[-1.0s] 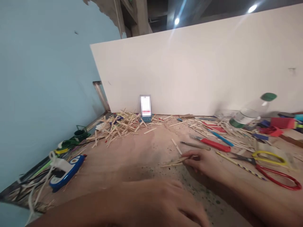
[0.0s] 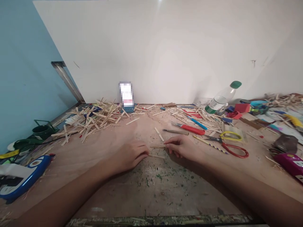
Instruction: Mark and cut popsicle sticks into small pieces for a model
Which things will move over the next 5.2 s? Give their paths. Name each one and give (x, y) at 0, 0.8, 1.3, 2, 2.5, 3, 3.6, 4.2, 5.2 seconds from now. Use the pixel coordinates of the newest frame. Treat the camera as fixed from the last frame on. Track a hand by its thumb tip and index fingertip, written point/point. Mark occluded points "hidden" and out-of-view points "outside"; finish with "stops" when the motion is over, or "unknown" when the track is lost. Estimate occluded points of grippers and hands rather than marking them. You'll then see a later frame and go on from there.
wooden popsicle stick: (156, 156) (152, 145) (149, 143) (151, 141) (152, 144) (153, 144) (154, 144) (154, 145) (154, 148)
wooden popsicle stick: (158, 146) (162, 139) (158, 145) (162, 134) (159, 137) (159, 137) (159, 138) (159, 139) (159, 145)
left hand: (148, 154)/(149, 157) (149, 147)/(148, 151) (149, 146)/(147, 150) (149, 147)/(147, 151) (149, 149)/(148, 153) (149, 148)/(148, 152) (150, 149)/(148, 153) (150, 149)/(148, 154) (151, 150)/(149, 151)
right hand: (165, 146)/(163, 148) (169, 136)/(168, 134) (163, 143)/(170, 150) (172, 133)/(169, 140) (168, 136)/(167, 145) (168, 137)/(166, 146) (165, 141)/(166, 152) (164, 142)/(169, 154) (167, 139)/(170, 151)

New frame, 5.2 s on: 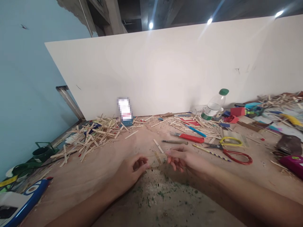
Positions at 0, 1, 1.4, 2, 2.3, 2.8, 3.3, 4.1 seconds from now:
wooden popsicle stick: (158, 158) (156, 161) (155, 161) (145, 167) (146, 168) (147, 172) (145, 174) (152, 179)
wooden popsicle stick: (159, 146) (160, 155) (162, 159) (159, 147) (157, 150) (159, 154) (159, 157) (156, 163)
left hand: (149, 164)/(148, 165) (149, 161)/(149, 164) (150, 160)/(149, 163) (149, 158)/(149, 164) (148, 159)/(149, 164) (145, 160)/(150, 163) (145, 160)/(149, 165) (149, 167)/(155, 170)
right hand: (163, 151)/(168, 164) (168, 158)/(168, 163) (173, 159)/(169, 161) (167, 152)/(169, 153) (164, 155)/(167, 155) (161, 160)/(165, 161) (162, 164)/(165, 166) (160, 170)/(164, 174)

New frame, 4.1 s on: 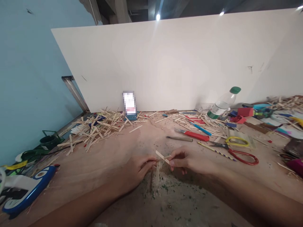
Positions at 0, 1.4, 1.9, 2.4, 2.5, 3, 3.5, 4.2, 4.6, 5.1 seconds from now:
wooden popsicle stick: (161, 159) (159, 169) (157, 162) (158, 161) (158, 160) (159, 162) (159, 163) (162, 160) stops
wooden popsicle stick: (158, 173) (164, 166) (161, 159) (162, 157) (162, 156) (164, 162) stops
left hand: (155, 161)/(161, 164) (166, 169)/(162, 175) (163, 164)/(161, 166) unknown
right hand: (167, 165)/(171, 169) (170, 161)/(165, 166) (164, 165)/(159, 167) (166, 162)/(163, 166) (166, 161)/(162, 165) (165, 165)/(161, 169) (166, 164)/(165, 171) (163, 173)/(159, 154) (161, 173)/(156, 150) (162, 172)/(156, 149)

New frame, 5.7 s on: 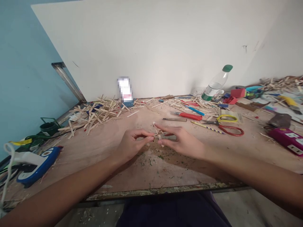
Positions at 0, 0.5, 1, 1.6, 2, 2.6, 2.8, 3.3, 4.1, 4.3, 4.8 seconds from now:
wooden popsicle stick: (158, 135) (158, 137) (157, 138) (157, 140) (157, 133) (157, 131) (155, 128) (154, 135) (155, 133) (155, 133) (155, 137)
right hand: (158, 141)/(152, 123) (156, 146)/(153, 127) (156, 143)/(154, 125) (157, 144)/(151, 127) (160, 136)/(153, 124) (156, 142)/(156, 147) (156, 139)/(156, 146) (155, 142)/(160, 151) (154, 142)/(152, 146) (155, 142)/(151, 144) (155, 144)/(153, 147)

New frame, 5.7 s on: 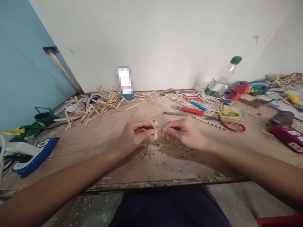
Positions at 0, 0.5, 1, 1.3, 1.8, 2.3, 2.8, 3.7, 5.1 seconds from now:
wooden popsicle stick: (160, 129) (160, 131) (160, 129) (159, 128) (158, 130) (159, 128) (160, 128) (166, 136) (159, 131)
wooden popsicle stick: (156, 131) (155, 134) (157, 130) (156, 129) (159, 136) (158, 135) (159, 136) (159, 139) (155, 132)
wooden popsicle stick: (153, 125) (152, 128) hidden hidden hidden hidden hidden (159, 129) (155, 125)
right hand: (158, 131)/(168, 140) (160, 131)/(167, 142) (159, 129)/(167, 139) (160, 127)/(159, 129) (158, 140)/(150, 132) (157, 141)/(147, 130) (156, 142)/(150, 142) (161, 131)/(159, 129) (160, 135)/(161, 140)

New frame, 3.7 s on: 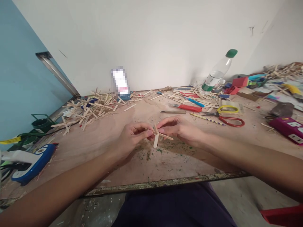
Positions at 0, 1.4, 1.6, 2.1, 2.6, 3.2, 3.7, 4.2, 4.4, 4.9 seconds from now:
wooden popsicle stick: (163, 136) (156, 130) (157, 130) (157, 130) (157, 133) (157, 124) (155, 127) (154, 126) (153, 127) (150, 124)
wooden popsicle stick: (156, 139) (152, 132) (153, 132) (153, 132) (153, 137) (154, 129) (152, 128) (153, 127) (153, 127) (153, 125)
wooden popsicle stick: (156, 129) (151, 125) (152, 124) (152, 124) (151, 130) (149, 137) hidden hidden hidden (151, 132)
left hand: (155, 131)/(155, 133) (153, 128)/(152, 128) (155, 131)/(153, 129) (152, 127)/(152, 125) (155, 131)/(155, 132) (151, 125)/(150, 124) (154, 128)/(152, 124) (156, 131)/(152, 122) (156, 132)/(152, 123) (153, 130)/(152, 119)
right hand: (158, 130)/(156, 128) (157, 134)/(158, 140) (157, 134)/(159, 141) (158, 133)/(158, 140) (158, 136)/(156, 142) (160, 127)/(158, 125) stops

